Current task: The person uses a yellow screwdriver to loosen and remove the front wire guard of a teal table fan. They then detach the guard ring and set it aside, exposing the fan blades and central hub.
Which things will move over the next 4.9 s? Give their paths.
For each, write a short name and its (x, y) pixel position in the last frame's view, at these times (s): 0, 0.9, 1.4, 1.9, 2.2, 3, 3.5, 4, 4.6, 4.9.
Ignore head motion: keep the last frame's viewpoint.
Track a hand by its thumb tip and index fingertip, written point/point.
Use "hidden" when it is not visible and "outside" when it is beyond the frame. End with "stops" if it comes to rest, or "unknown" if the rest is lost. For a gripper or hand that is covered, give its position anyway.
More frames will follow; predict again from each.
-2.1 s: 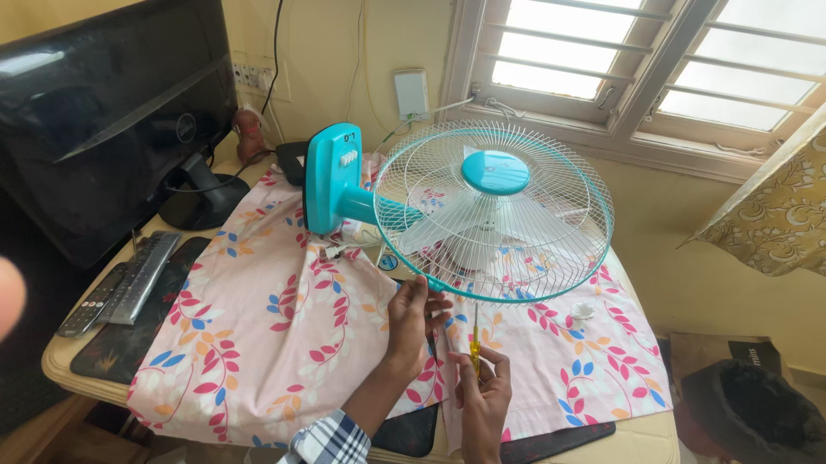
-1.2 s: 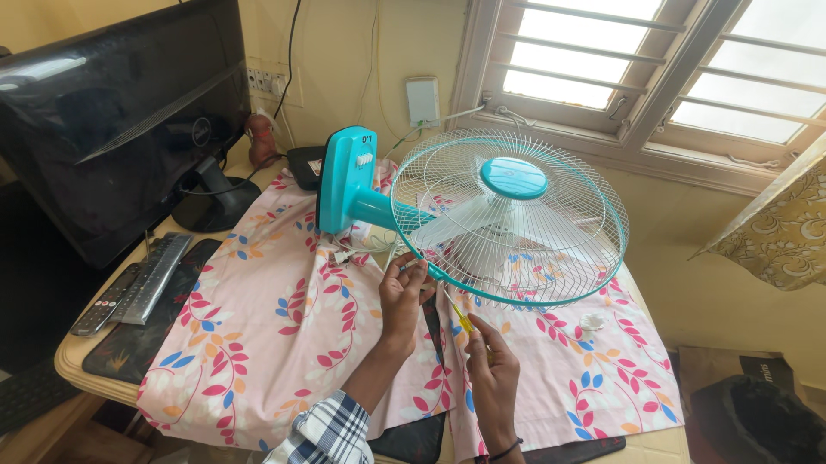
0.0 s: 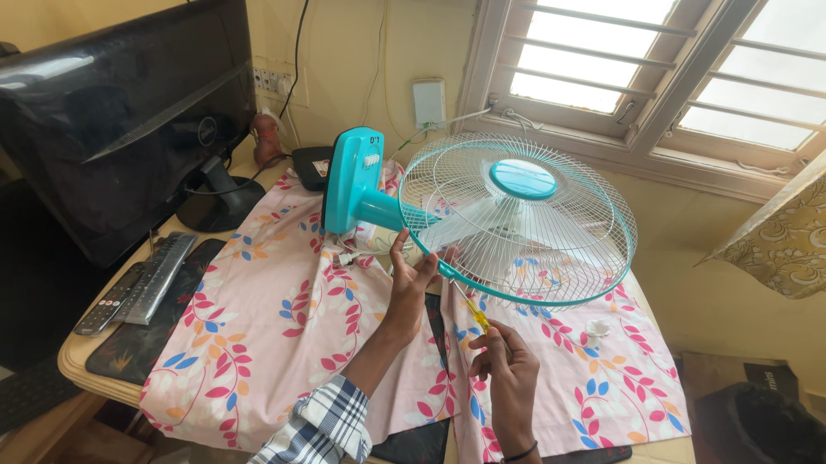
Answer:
yellow screwdriver: (480, 318) (464, 319) (459, 317) (457, 314) (459, 315) (461, 314) (458, 306) (450, 304) stops
left hand: (433, 256)/(409, 229) (429, 258)/(400, 228) (428, 261)/(402, 225) (428, 258)/(402, 225) (425, 257)/(403, 226) (430, 274)/(396, 233) (431, 265)/(400, 227) (416, 250)/(399, 217) stops
right hand: (494, 331)/(484, 322) (479, 330)/(466, 320) (475, 324)/(462, 339) (474, 321)/(452, 328) (474, 321)/(457, 322) (470, 316)/(454, 319) (467, 330)/(461, 293) (455, 317)/(451, 287) (459, 309)/(446, 305) (458, 311)/(435, 307)

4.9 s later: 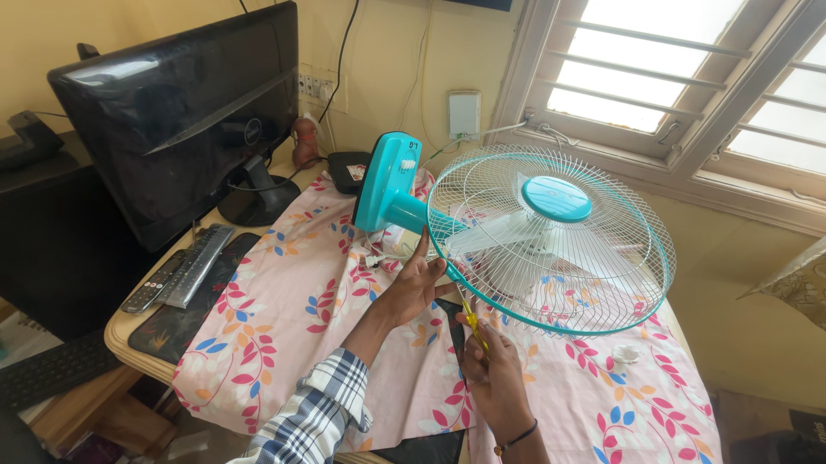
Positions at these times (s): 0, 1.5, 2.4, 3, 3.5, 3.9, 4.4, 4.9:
right hand: (483, 325)/(459, 319) (469, 323)/(481, 310) (471, 324)/(469, 316) (472, 320)/(472, 306) (471, 325)/(474, 306) (471, 336)/(468, 316) stops

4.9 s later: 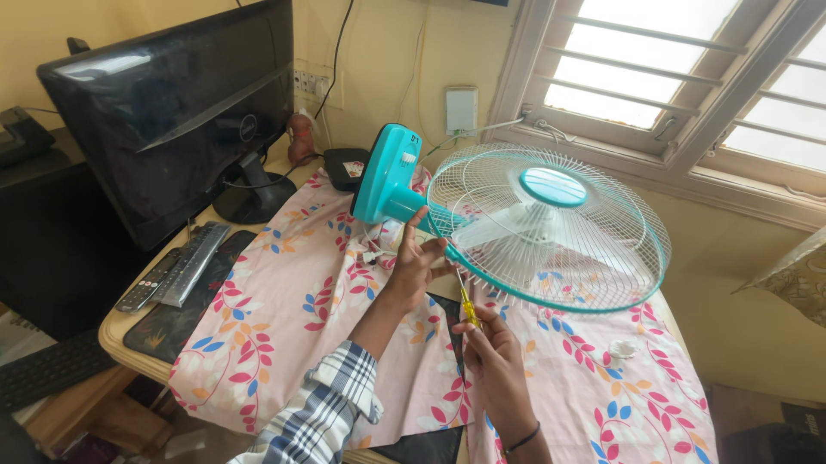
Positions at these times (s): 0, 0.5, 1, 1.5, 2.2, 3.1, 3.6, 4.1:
yellow screwdriver: (469, 309) (465, 299) (467, 298) (468, 297) (480, 292) (485, 292) (471, 298) (481, 292)
left hand: (444, 243)/(425, 210) (439, 245)/(432, 218) (439, 246)/(432, 220) stops
right hand: (474, 326)/(470, 308) (474, 308)/(461, 299) (478, 306)/(461, 294) (479, 305)/(461, 296) (480, 308)/(477, 276) (484, 308)/(476, 272) (469, 307)/(477, 289) (477, 304)/(473, 282)

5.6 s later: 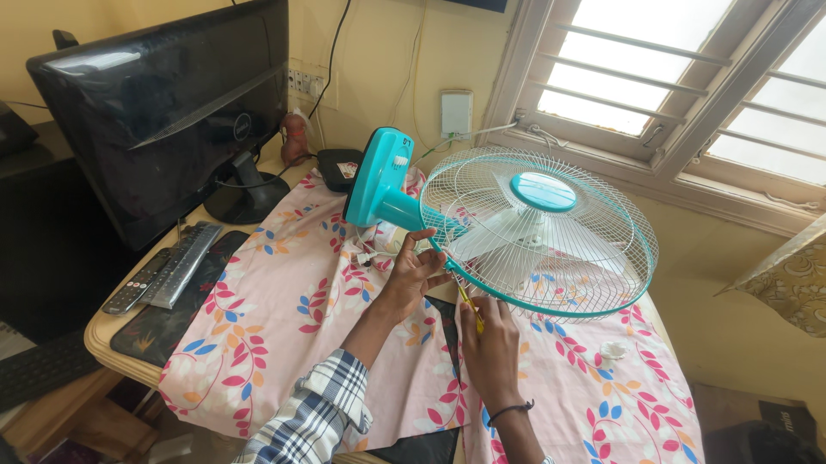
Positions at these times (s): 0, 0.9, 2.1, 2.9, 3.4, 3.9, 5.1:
left hand: (443, 257)/(434, 233) (442, 257)/(434, 231) (439, 260)/(434, 232) (440, 262)/(435, 234) (440, 262)/(435, 235) (440, 262)/(434, 235) (429, 258)/(428, 253)
right hand: (468, 305)/(471, 303) (477, 319)/(471, 289) (478, 315)/(482, 295) (487, 317)/(491, 296) (476, 320)/(489, 295) (482, 316)/(482, 300) (476, 323)/(483, 301)

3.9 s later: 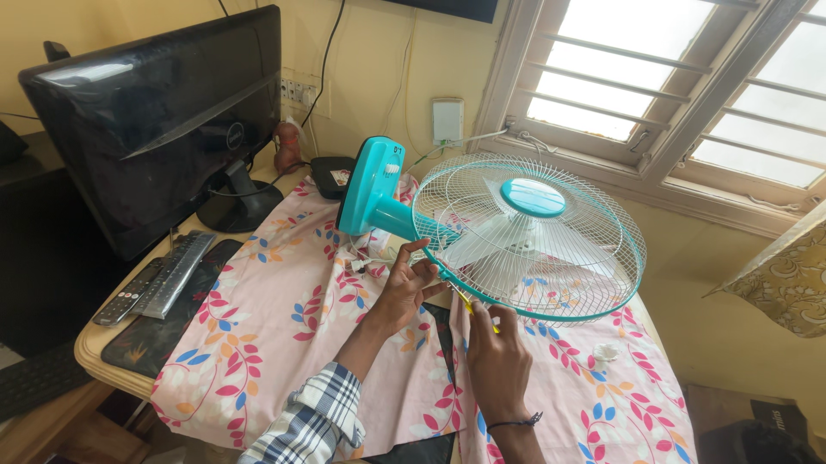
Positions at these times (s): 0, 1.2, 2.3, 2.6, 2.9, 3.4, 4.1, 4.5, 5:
left hand: (434, 269)/(428, 242) (424, 265)/(422, 259) (430, 273)/(429, 276) (428, 277)/(427, 279) (429, 277)/(426, 278) (430, 275)/(435, 277) (430, 275)/(429, 277) stops
right hand: (476, 321)/(476, 306) (470, 328)/(477, 307) (475, 330)/(480, 314) (466, 337)/(482, 321) (479, 327)/(481, 323) (475, 327)/(481, 313) (477, 332)/(481, 317) (474, 333)/(488, 313) (476, 334)/(482, 318)

